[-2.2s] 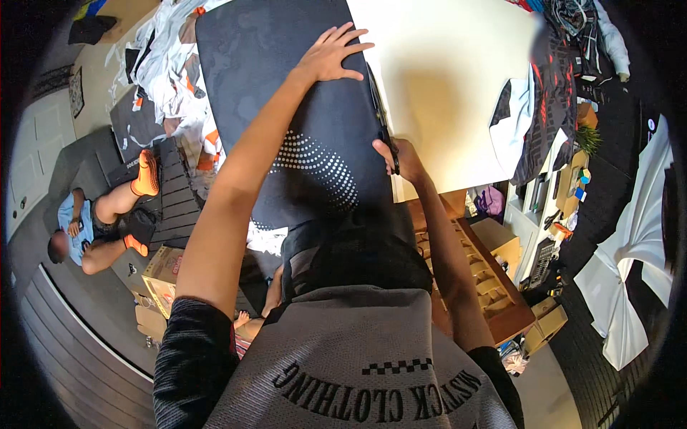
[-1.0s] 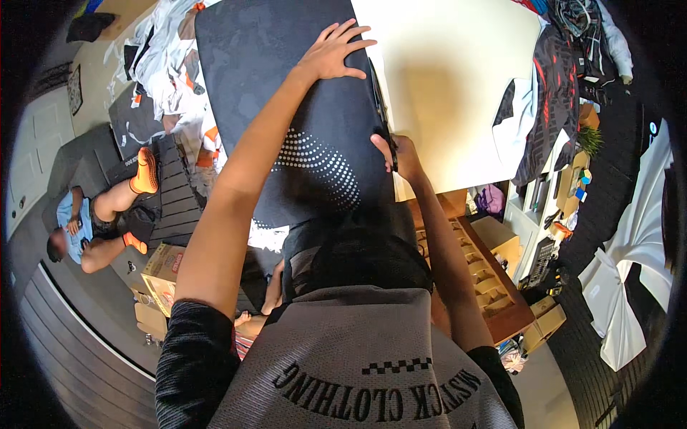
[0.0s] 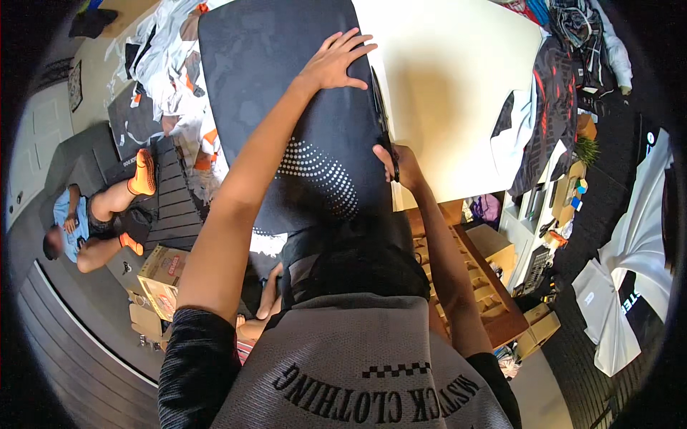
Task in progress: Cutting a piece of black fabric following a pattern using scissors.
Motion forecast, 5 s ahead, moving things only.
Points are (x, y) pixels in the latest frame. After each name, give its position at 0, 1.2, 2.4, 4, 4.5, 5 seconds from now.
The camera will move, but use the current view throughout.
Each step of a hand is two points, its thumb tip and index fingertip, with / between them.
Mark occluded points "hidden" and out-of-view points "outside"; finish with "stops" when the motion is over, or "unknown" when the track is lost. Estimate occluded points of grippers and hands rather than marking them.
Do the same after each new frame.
large black-handled scissors: (386, 137) hidden (382, 110) (380, 110) (380, 111) (381, 117)

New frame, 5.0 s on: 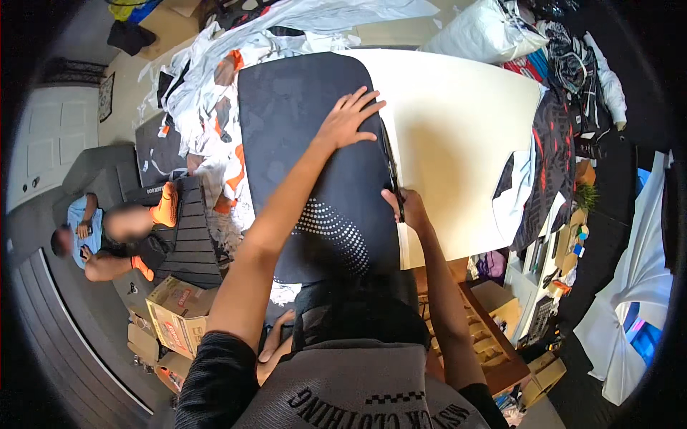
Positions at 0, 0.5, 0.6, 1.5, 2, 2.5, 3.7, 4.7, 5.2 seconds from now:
large black-handled scissors: (394, 183) (402, 217) (405, 230) (422, 278) (442, 252) (380, 171) (393, 285) (368, 154) (405, 113)
black patterned fabric with white border: (317, 169) (316, 182) (320, 185) (322, 223) (327, 229) (321, 232) (319, 236) (310, 255) (323, 299)
left hand: (378, 141)/(383, 103) (360, 188)/(354, 150) (360, 194)/(354, 157) (372, 255)/(370, 228) (373, 246)/(371, 222) (371, 246)/(370, 223) (385, 218)/(394, 192) (387, 219)/(377, 193) (378, 221)/(371, 203)
right hand: (384, 194)/(395, 211) (392, 234)/(402, 250) (396, 247)/(405, 261) (428, 292)/(435, 298) (449, 254)/(463, 262) (383, 181)/(388, 171) (384, 308)/(383, 304) (374, 174)/(383, 157) (408, 135)/(416, 120)

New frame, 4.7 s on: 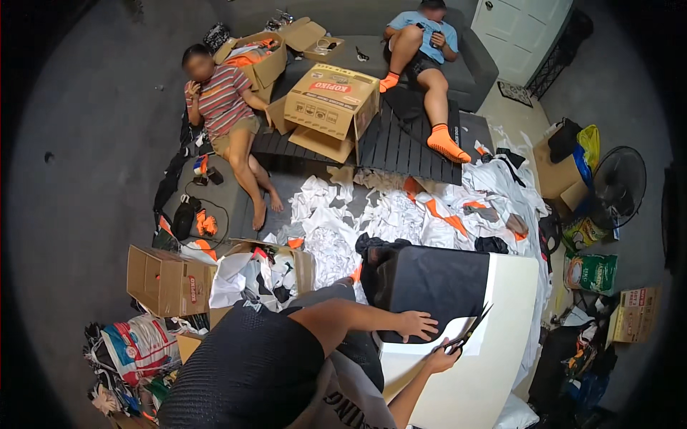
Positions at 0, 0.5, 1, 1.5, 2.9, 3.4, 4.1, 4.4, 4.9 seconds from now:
large black-handled scissors: (464, 337) (477, 362) (479, 356) (481, 354) (483, 394) (411, 369) (340, 374) (347, 390) (363, 384)
black patterned fabric with white border: (432, 292) (439, 312) (439, 312) (439, 312) (439, 312) (458, 339) (440, 333) (440, 331) (436, 323)
left hand: (403, 343)/(429, 339) (427, 342)/(440, 339) (348, 268)/(348, 262) (294, 305)/(304, 307) (311, 248)/(314, 243) (427, 320)/(444, 321) (428, 337)/(455, 332) (427, 333)/(455, 329) (419, 378)/(440, 380)
right hand: (449, 339)/(457, 346) (462, 363)/(470, 369) (467, 360)/(471, 363) (472, 360)/(470, 363) (468, 361)/(479, 359) (392, 372)/(397, 377) (325, 364)/(318, 362) (332, 382)/(327, 380) (349, 377)/(340, 381)

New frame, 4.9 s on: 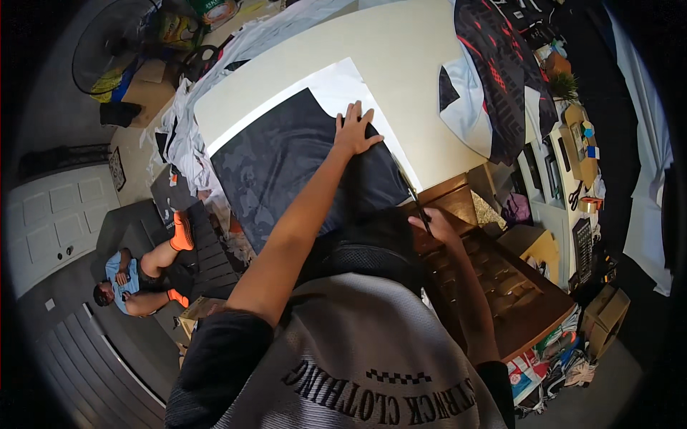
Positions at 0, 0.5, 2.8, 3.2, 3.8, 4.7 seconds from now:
large black-handled scissors: (415, 198) (414, 192) (414, 193) (415, 192) (422, 199) (373, 139)
black patterned fabric with white border: (306, 169) (306, 169) hidden hidden (307, 184) (292, 177)
right hand: (413, 221)/(423, 225) (407, 205)/(417, 214) (408, 206)/(420, 215) (409, 206)/(421, 216) (415, 215)/(431, 223) (388, 174)/(397, 158)

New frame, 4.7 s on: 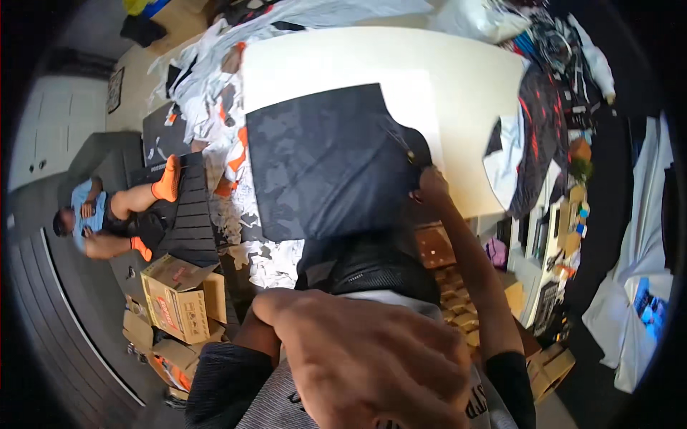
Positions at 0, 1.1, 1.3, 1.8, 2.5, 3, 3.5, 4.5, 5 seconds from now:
large black-handled scissors: (409, 153) (421, 133) (412, 136) (418, 134) (439, 202) (437, 226) (438, 210) stops
left hand: (403, 368)/(443, 348) (278, 391)/(284, 387) (267, 398)/(270, 397) (283, 200)/(268, 197) (288, 201)/(264, 187) (383, 157)/(388, 132) (411, 140)/(403, 109) (421, 143)/(411, 103) unknown
right hand: (413, 191)/(425, 179) (425, 168)/(437, 159) (423, 169)/(433, 160) (424, 168)/(435, 159) (434, 228)/(437, 229) (437, 248)/(438, 252) (434, 228)/(437, 235) (429, 225)/(433, 234) (430, 223)/(431, 231)

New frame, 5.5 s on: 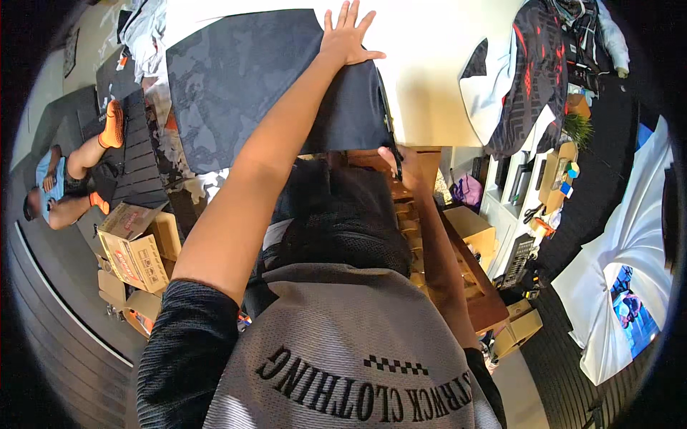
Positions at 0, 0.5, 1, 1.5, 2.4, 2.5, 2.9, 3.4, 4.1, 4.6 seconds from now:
large black-handled scissors: (391, 133) (392, 134) (394, 134) (394, 135) (394, 117) (394, 117) (397, 117) (400, 116) stops
right hand: (383, 152)/(389, 162) (385, 149)/(393, 163) (388, 150)/(393, 162) (388, 151)/(390, 161) (389, 140)/(395, 150) (389, 141)/(395, 149) (392, 139)/(399, 150) (397, 139)/(402, 144) (401, 141)/(407, 147) (401, 137)/(413, 147)

